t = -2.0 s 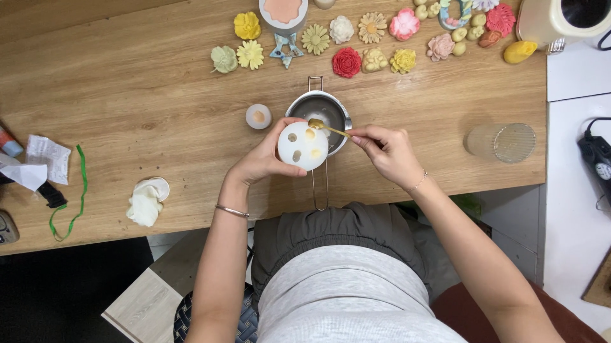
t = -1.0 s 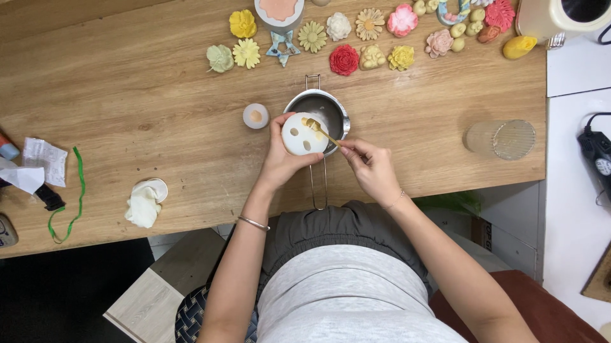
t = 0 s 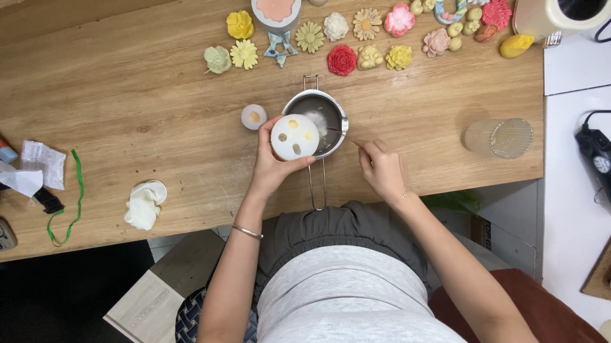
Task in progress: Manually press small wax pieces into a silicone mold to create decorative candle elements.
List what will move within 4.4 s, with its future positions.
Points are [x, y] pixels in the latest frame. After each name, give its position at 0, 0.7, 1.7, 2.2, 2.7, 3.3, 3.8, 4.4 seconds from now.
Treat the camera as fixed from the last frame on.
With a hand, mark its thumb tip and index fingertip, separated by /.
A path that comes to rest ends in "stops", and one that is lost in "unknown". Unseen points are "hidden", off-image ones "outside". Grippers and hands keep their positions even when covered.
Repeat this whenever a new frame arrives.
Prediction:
round white silicone mold: [295, 137] [297, 139] [287, 138] [308, 141] [316, 148] [321, 148] [324, 148] [334, 157]
small gold spoon: [346, 136] [312, 147] [347, 137] [377, 138] [381, 144] stops
cream wax piece: [308, 136] [309, 135] [299, 133] [320, 134] [328, 142] [335, 141] [339, 142] [341, 149]
small yellow wax piece: [293, 124] [294, 127] [280, 126] [300, 128] [308, 138] [308, 135] [312, 139] hidden
left hand: [313, 159]/[283, 118] [320, 153]/[279, 125] [306, 156]/[272, 123] [308, 134]/[289, 122] [324, 141]/[311, 127] [319, 133]/[318, 126] [323, 135]/[322, 128] [341, 135]/[336, 140]
right hand: [360, 150]/[355, 142] [336, 163]/[330, 148] [358, 151]/[358, 144] [381, 152]/[386, 149] [339, 143]/[329, 142] [349, 135]/[334, 142] [353, 133]/[339, 137] [348, 141]/[345, 144]

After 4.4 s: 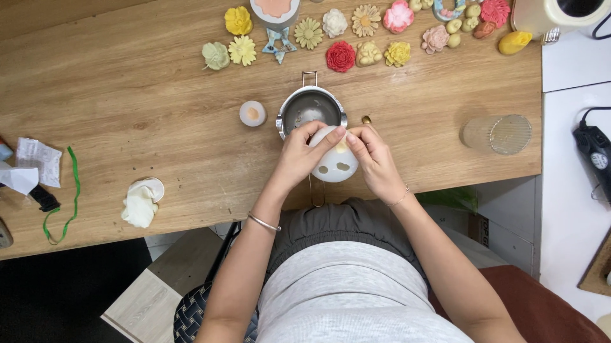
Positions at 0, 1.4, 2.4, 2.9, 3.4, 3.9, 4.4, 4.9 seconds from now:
round white silicone mold: [333, 154] [342, 153] [333, 148] [323, 150] [328, 152] [314, 154] [317, 154] [323, 152]
cream wax piece: [341, 146] [345, 138] [339, 138] [412, 127] [443, 108] [405, 107] stops
small yellow wax piece: hidden [324, 153] hidden hidden hidden hidden hidden [307, 155]
left hand: [341, 132]/[336, 137] [321, 113]/[343, 128] [323, 115]/[330, 128] [315, 121]/[320, 136] [324, 122]/[323, 139] [311, 126]/[309, 138] [313, 126]/[310, 144] [303, 123]/[318, 133]
right hand: [348, 138]/[344, 141] [366, 122]/[344, 128] [333, 154]/[342, 120] [402, 143]/[408, 125] [457, 112]/[422, 106] [415, 103]/[392, 109] [414, 100]/[385, 113] [407, 125]/[398, 132]

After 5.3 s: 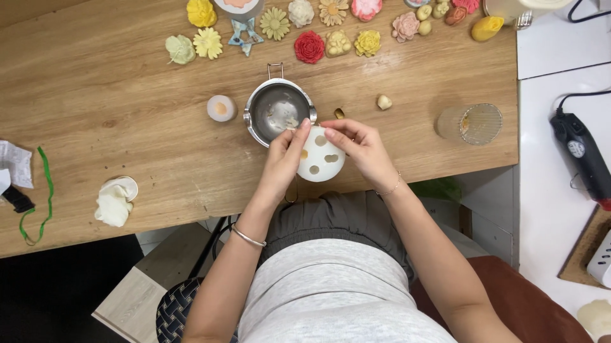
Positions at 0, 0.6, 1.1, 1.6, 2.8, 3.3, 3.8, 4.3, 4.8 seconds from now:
round white silicone mold: [320, 153] [325, 139] [331, 158] [326, 159] [334, 154] [332, 145] [332, 132] [333, 135] [318, 141]
small yellow wax piece: [305, 153] [319, 134] [328, 144] [322, 145] [333, 152] [320, 141] [319, 144] [343, 137] [435, 60]
left hand: [304, 125]/[315, 138] [312, 141]/[313, 132] [315, 144]/[324, 143] [316, 144]/[320, 134] [332, 149]/[327, 129] [320, 136]/[318, 130] [317, 127]/[313, 119] [317, 129]/[312, 121] [296, 137]/[294, 133]
right hand: [328, 136]/[320, 127] [343, 121]/[340, 107] [340, 118]/[333, 139] [336, 123]/[327, 132] [340, 133]/[345, 121] [327, 135]/[336, 123] [320, 155]/[328, 134] [339, 149]/[368, 117] [422, 71]/[444, 45]

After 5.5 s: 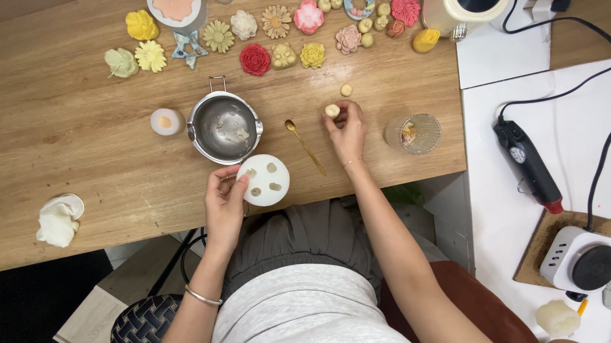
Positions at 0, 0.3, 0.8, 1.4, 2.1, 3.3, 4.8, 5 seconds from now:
round white silicone mold: [264, 180] [294, 183] [287, 203] stops
cream wax piece: [332, 111] [330, 118] [315, 145] [313, 147] [315, 152] [321, 153] [320, 151] [318, 149]
left hand: [244, 178]/[241, 169] [291, 180]/[283, 165] [280, 150]/[305, 137] [288, 146]/[313, 144] [289, 150]/[314, 141] [299, 148]/[316, 146] [300, 149]/[315, 144] [298, 147]/[313, 140]
right hand: [324, 114]/[336, 106] [322, 129]/[338, 103] [305, 163]/[320, 125] [300, 165]/[323, 125] [300, 169]/[320, 134] [302, 172]/[329, 128] [309, 169]/[335, 129] [308, 168]/[336, 128]

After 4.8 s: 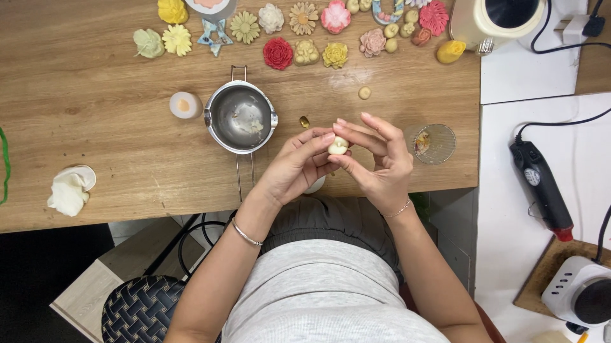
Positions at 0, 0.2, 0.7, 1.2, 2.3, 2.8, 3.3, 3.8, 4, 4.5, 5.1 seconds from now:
cream wax piece: [338, 145] [337, 142] [340, 140] [339, 141] [340, 150] [357, 136] [355, 131] [348, 136] [347, 134] [345, 136] [308, 137]
left hand: [325, 136]/[339, 133] [323, 135]/[338, 130] [327, 140]/[342, 126] [326, 141]/[340, 128] [324, 136]/[350, 148] [340, 145]/[352, 148] [348, 151]/[339, 116] [343, 149]/[338, 124] [346, 153]/[339, 124] [340, 149]/[337, 127] [306, 155]/[302, 119]
right hand: [333, 156]/[365, 117] [332, 155]/[366, 116] [337, 151]/[373, 113] [337, 153]/[372, 115] [340, 164]/[370, 107] [366, 140]/[374, 103] [376, 127]/[360, 119] [367, 131]/[363, 117] [366, 131]/[368, 116] [356, 136]/[367, 116] [323, 134]/[332, 115]

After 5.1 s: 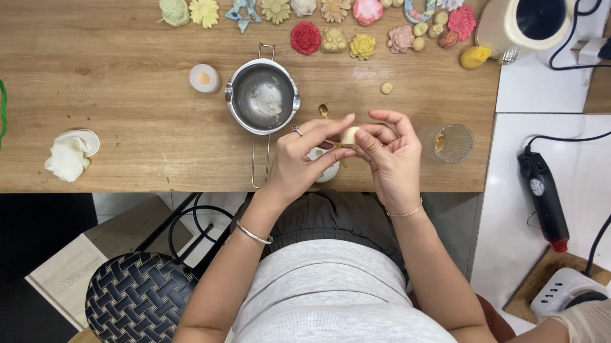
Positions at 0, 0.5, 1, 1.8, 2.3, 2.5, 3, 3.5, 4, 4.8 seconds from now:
small gold spoon: [325, 113] [325, 113] [325, 113] [325, 113] [325, 113] [325, 113] [325, 113] [325, 113] [325, 113] [351, 115]
cream wax piece: [350, 135] [305, 132] [279, 136] [270, 141] [270, 130] [272, 127] [343, 122] [414, 92] [410, 89] [410, 89]
left hand: [349, 153]/[352, 116] [307, 146]/[304, 117] [281, 149]/[286, 122] [279, 149]/[266, 121] [279, 138]/[266, 113] [282, 137]/[268, 113] [317, 146]/[309, 104] [292, 155]/[287, 134] [293, 163]/[287, 146] [243, 158]/[240, 138]
right hand: [364, 133]/[373, 115] [321, 140]/[326, 113] [295, 151]/[307, 120] [280, 156]/[292, 124] [278, 145]/[293, 109] [282, 141]/[296, 106] [336, 138]/[348, 108] [404, 97]/[416, 91] [394, 104]/[418, 90] [352, 128]/[364, 121]

